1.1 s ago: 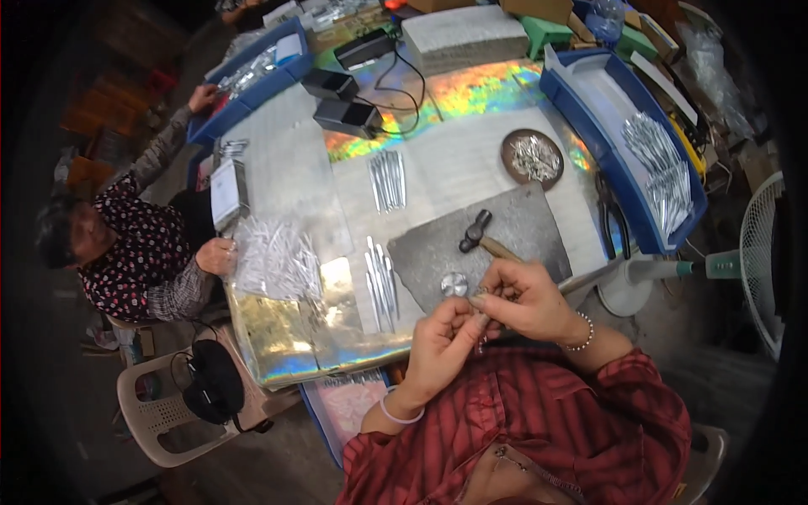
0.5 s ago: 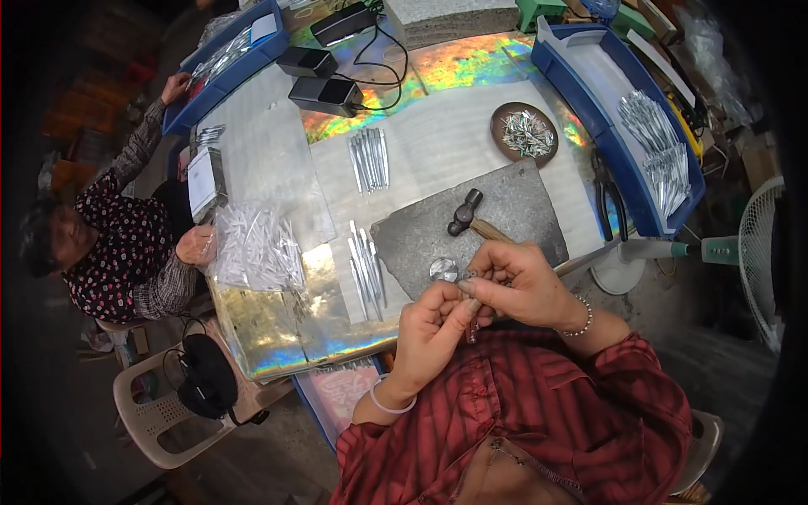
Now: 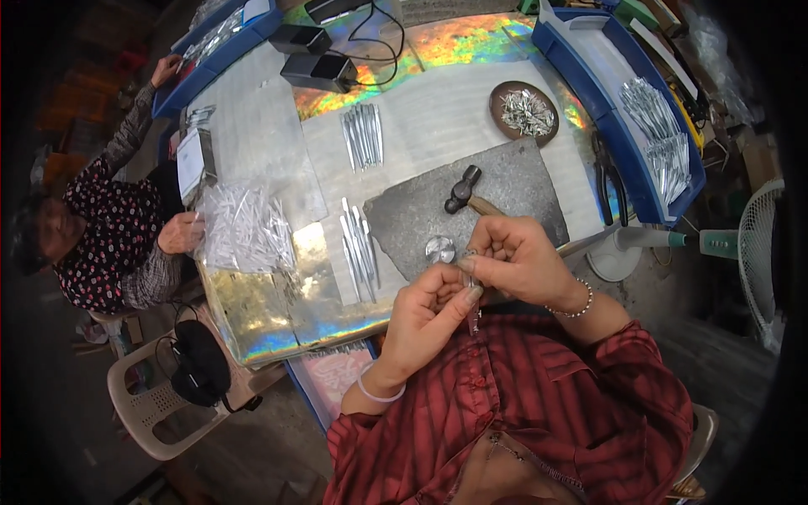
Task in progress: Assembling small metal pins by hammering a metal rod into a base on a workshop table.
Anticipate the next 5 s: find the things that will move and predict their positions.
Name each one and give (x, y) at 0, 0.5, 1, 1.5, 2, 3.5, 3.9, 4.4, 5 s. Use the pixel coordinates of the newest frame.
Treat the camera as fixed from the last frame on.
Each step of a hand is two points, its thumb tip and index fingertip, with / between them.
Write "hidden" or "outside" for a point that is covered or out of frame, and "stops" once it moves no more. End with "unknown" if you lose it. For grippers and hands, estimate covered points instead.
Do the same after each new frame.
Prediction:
slim silver metal handle: (473, 298) (467, 287) (465, 278) (496, 277) (513, 272) (522, 277) (527, 275) (456, 259) (475, 285)
slim silver metal handle: hidden (474, 282) (474, 273) (504, 273) (518, 270) (527, 276) (532, 273) (574, 194) (569, 182)
left hand: (472, 290)/(472, 287) (472, 276)/(471, 270) (472, 255)/(468, 256) (511, 262)/(498, 261) (528, 257)/(519, 256) (535, 265)/(526, 262) (540, 263)/(535, 260) (447, 255)/(441, 242) (468, 300)/(461, 293)
right hand: (468, 261)/(480, 264) (458, 238)/(474, 242) (457, 220)/(474, 231) (503, 217)/(512, 226) (521, 213)/(528, 225) (530, 219)/(540, 231) (536, 218)/(544, 229) (567, 155)/(575, 158) (491, 263)/(486, 263)

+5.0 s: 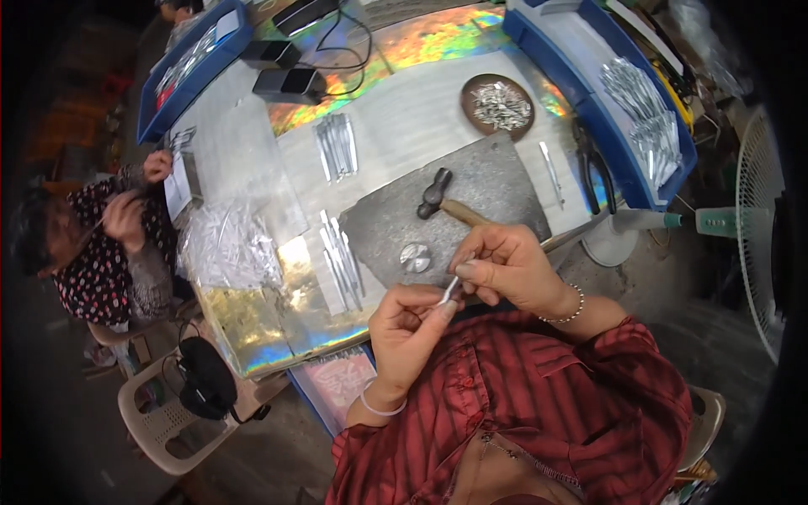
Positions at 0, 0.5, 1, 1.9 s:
slim silver metal handle: (449, 290) (446, 319) (448, 330) (449, 322)
right hand: (462, 268)/(458, 267) (432, 280)/(436, 284) (439, 289)/(434, 289) (434, 283)/(437, 285)

